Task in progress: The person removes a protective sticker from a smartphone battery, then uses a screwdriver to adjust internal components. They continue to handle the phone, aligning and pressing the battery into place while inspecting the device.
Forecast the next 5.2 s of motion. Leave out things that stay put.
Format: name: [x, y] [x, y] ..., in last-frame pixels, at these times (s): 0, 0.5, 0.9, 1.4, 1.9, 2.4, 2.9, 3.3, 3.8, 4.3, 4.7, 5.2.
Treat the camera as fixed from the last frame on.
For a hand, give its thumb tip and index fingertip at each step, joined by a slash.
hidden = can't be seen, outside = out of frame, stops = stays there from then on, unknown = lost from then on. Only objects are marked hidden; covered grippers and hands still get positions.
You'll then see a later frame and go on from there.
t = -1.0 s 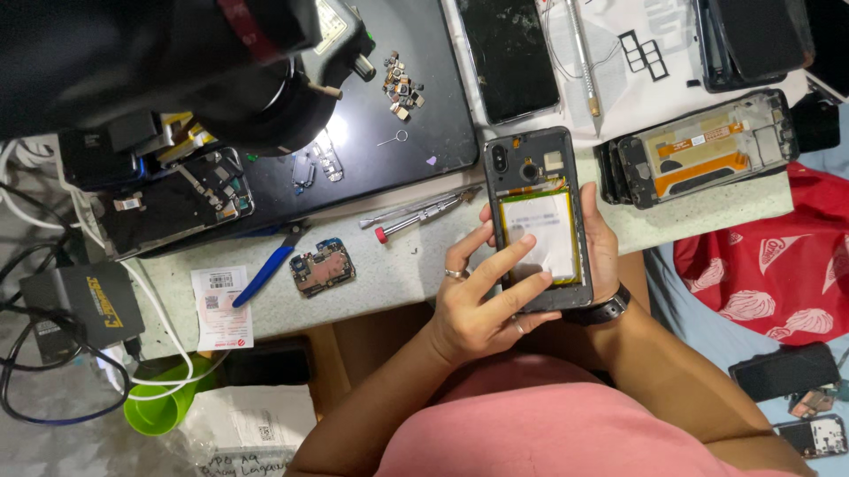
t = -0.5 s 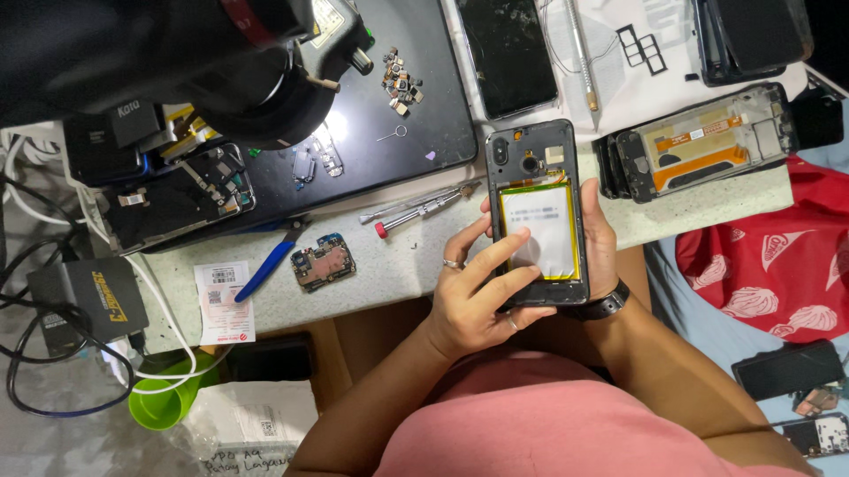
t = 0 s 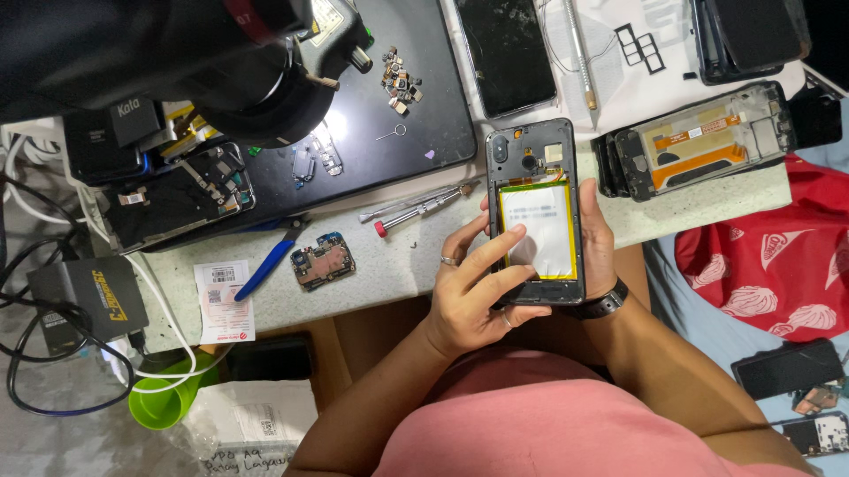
opened dark smartphone with white, yellow-edged battery: [536, 213] [538, 212] [531, 211] [527, 214] [518, 218] [516, 218] [515, 221] [514, 222] [526, 219] stops
left hand: [551, 315]/[526, 270] [549, 307]/[534, 265] [511, 223]/[512, 202] [524, 200]/[532, 173] [514, 202]/[518, 187] [517, 187]/[517, 184] [521, 193]/[525, 185] [512, 186]/[506, 180] [488, 168]/[488, 166] [511, 202]/[511, 174] [505, 212]/[520, 168] [509, 202]/[517, 168]
right hand: [598, 178]/[506, 182] [602, 175]/[506, 181] [596, 178]/[515, 180] [593, 188]/[511, 187] [578, 198]/[515, 182] [576, 193]/[510, 182] [575, 198]/[518, 172] [571, 201]/[516, 171] [589, 186]/[493, 192] [582, 189]/[513, 187] [585, 187]/[511, 192] [589, 180]/[514, 188]

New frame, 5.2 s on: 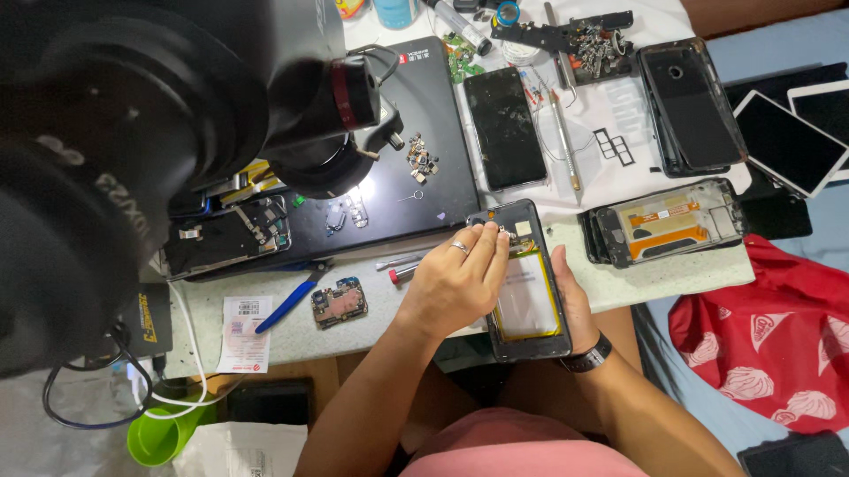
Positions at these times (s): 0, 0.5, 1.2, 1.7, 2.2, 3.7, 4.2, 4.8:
left hand: [494, 257]/[499, 230] [500, 250]/[495, 238] [500, 251]/[493, 245] [515, 268]/[504, 260] [551, 367]/[537, 333] [542, 379]/[535, 346] [547, 380]/[540, 347] [556, 390]/[542, 345]

